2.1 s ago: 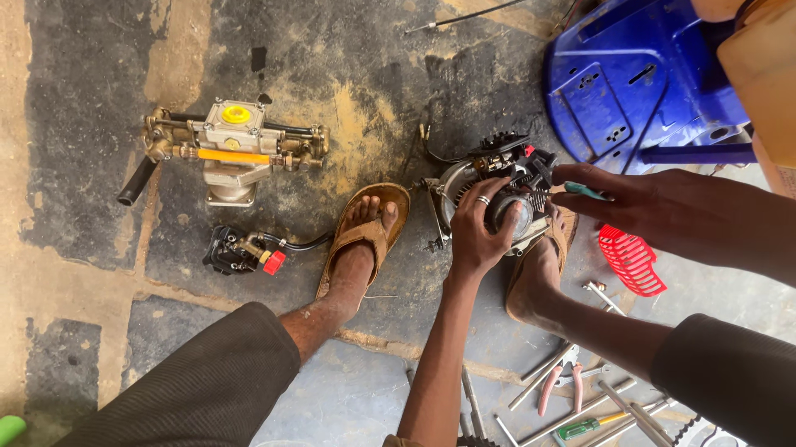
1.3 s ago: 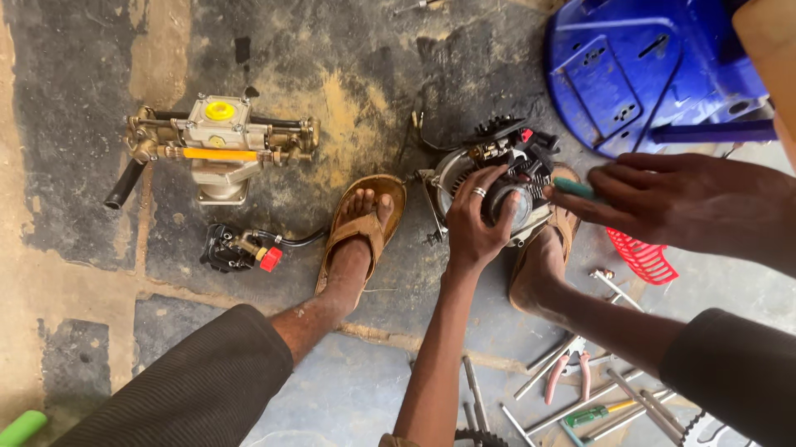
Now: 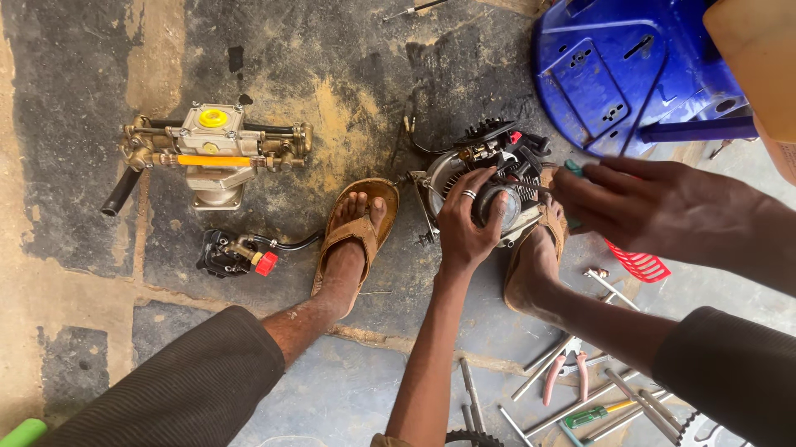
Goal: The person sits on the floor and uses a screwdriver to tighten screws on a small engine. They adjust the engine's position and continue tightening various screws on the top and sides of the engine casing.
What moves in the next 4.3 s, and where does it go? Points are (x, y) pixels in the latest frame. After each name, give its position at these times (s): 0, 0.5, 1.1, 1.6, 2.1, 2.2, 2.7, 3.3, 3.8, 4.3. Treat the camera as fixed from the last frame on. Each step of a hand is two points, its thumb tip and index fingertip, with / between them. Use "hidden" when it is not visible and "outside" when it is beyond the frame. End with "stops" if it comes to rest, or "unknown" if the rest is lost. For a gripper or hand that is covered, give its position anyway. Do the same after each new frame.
green-handled T screwdriver: (571, 170) (571, 176) (550, 208) (547, 210) (545, 192) (545, 195) (577, 216) (527, 194) (563, 200) (566, 192)
left hand: (502, 195)/(490, 167) (500, 196)/(489, 172) (496, 209)/(473, 186) (498, 205)/(467, 180) (498, 201)/(474, 178) (499, 201)/(476, 179) (498, 202)/(480, 181) (497, 203)/(481, 182) (498, 202)/(481, 180) (502, 205)/(469, 181)
right hand: (608, 213)/(566, 193) (552, 174)/(543, 143) (573, 231)/(556, 202) (530, 237)/(512, 232) (521, 182)/(509, 160) (549, 189)/(537, 163) (526, 220)/(515, 207) (543, 204)/(524, 168) (530, 195)/(528, 172) (525, 212)/(508, 212)

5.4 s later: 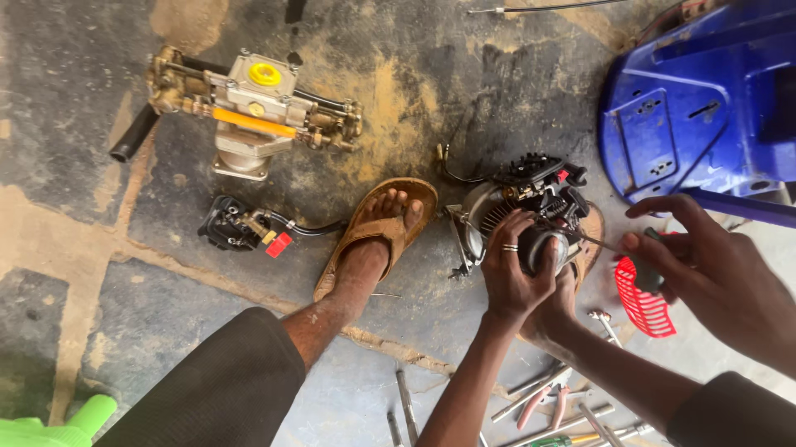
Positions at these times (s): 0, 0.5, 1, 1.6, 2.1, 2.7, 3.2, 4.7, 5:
green-handled T screwdriver: (634, 261) (628, 245) (627, 248) (630, 257) (598, 247) (608, 248) (588, 238) (625, 263) (629, 242)
right hand: (554, 248)/(527, 247) (549, 246)/(528, 250) (590, 244)/(619, 239) (645, 291)/(606, 248) (602, 264)/(594, 236) (597, 288)/(610, 223) (585, 270)/(594, 224) (597, 256)/(623, 273) (605, 216)/(614, 242)

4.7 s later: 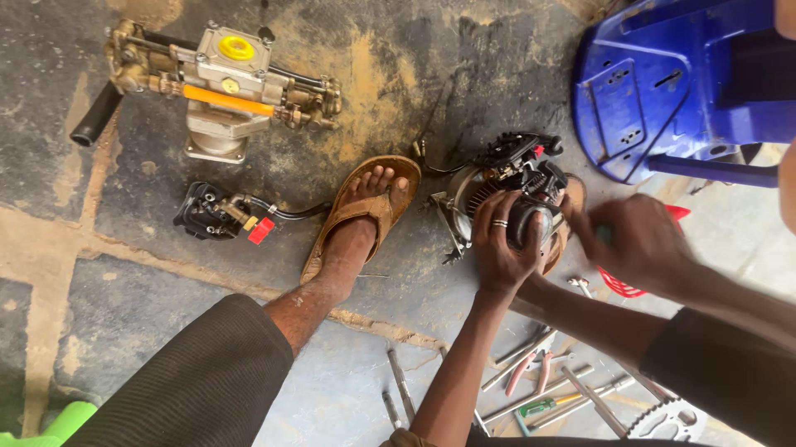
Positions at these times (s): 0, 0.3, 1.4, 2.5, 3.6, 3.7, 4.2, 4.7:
green-handled T screwdriver: (597, 228) (601, 207) (582, 211) (605, 213) (587, 215) (593, 216) (603, 219) (595, 210)
right hand: (571, 223)/(596, 238) (579, 183)/(587, 208) (466, 276)/(480, 255) (522, 279)/(504, 238) (559, 221)/(581, 212) (557, 225)/(567, 199) (604, 278)/(590, 227) (530, 238)/(519, 239)

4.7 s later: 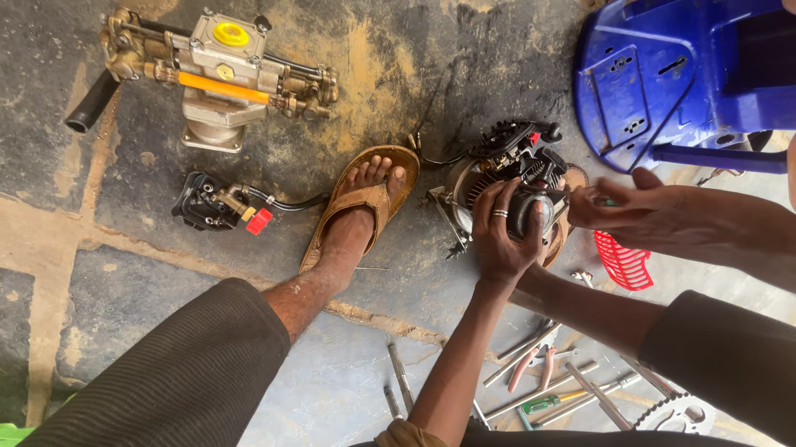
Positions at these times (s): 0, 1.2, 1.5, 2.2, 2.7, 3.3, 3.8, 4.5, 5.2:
green-handled T screwdriver: (597, 201) (599, 203) (596, 208) (584, 199) (611, 214) (602, 211) (612, 207) (609, 210) (602, 204)
right hand: (531, 230)/(520, 232) (598, 248)/(565, 194) (518, 234)/(498, 207) (489, 240)/(480, 245) (580, 229)/(588, 223) (612, 239)/(589, 186) (620, 177)/(601, 174) (622, 187)/(604, 173) (609, 188)/(597, 166)

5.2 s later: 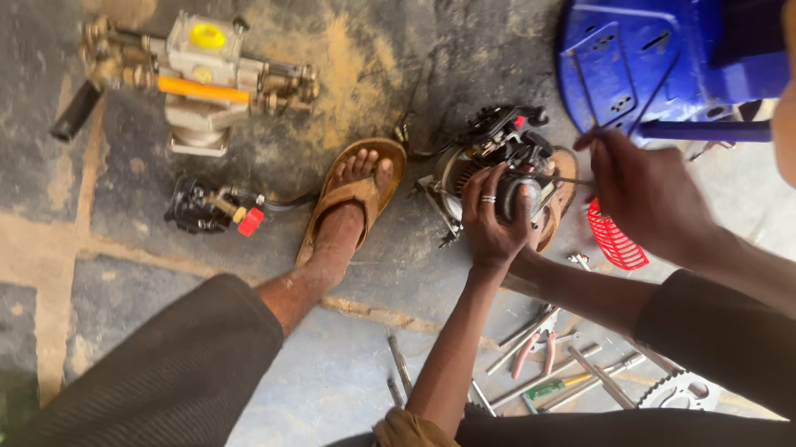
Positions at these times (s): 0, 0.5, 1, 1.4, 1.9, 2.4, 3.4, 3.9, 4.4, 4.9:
green-handled T screwdriver: (587, 184) (595, 186) (604, 188) (596, 178) (591, 179) (588, 187) (592, 185) (590, 176) (586, 177) (584, 181)
right hand: (592, 168)/(580, 146) (604, 222)/(581, 180) (598, 219)/(577, 185) (608, 165)/(610, 167) (606, 166)/(608, 185) (600, 200)/(607, 183) (606, 199)/(610, 173) (603, 192)/(591, 164) (627, 195)/(606, 167) (594, 192)/(608, 184)

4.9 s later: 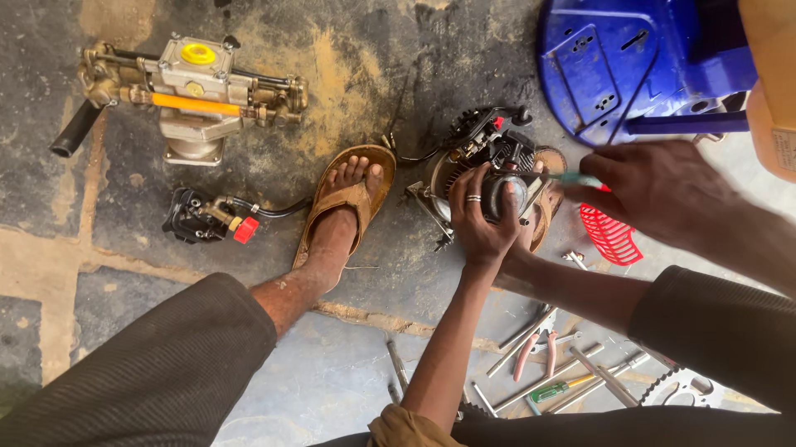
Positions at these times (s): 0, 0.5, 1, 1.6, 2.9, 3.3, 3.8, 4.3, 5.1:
left hand: (505, 186)/(484, 163) (504, 184)/(483, 163) (503, 185)/(482, 163) (505, 185)/(483, 162) (506, 186)/(483, 163) (507, 187)/(484, 164) (508, 186)/(484, 164) (506, 185)/(486, 163) (501, 185)/(466, 149)
right hand: (577, 188)/(591, 180) (571, 179)/(613, 181) (570, 189)/(581, 176) (576, 195)/(595, 184) (585, 151)/(588, 183) (572, 207)/(581, 175) (562, 166)/(572, 134) (576, 144)/(570, 140) (541, 188)/(532, 147)

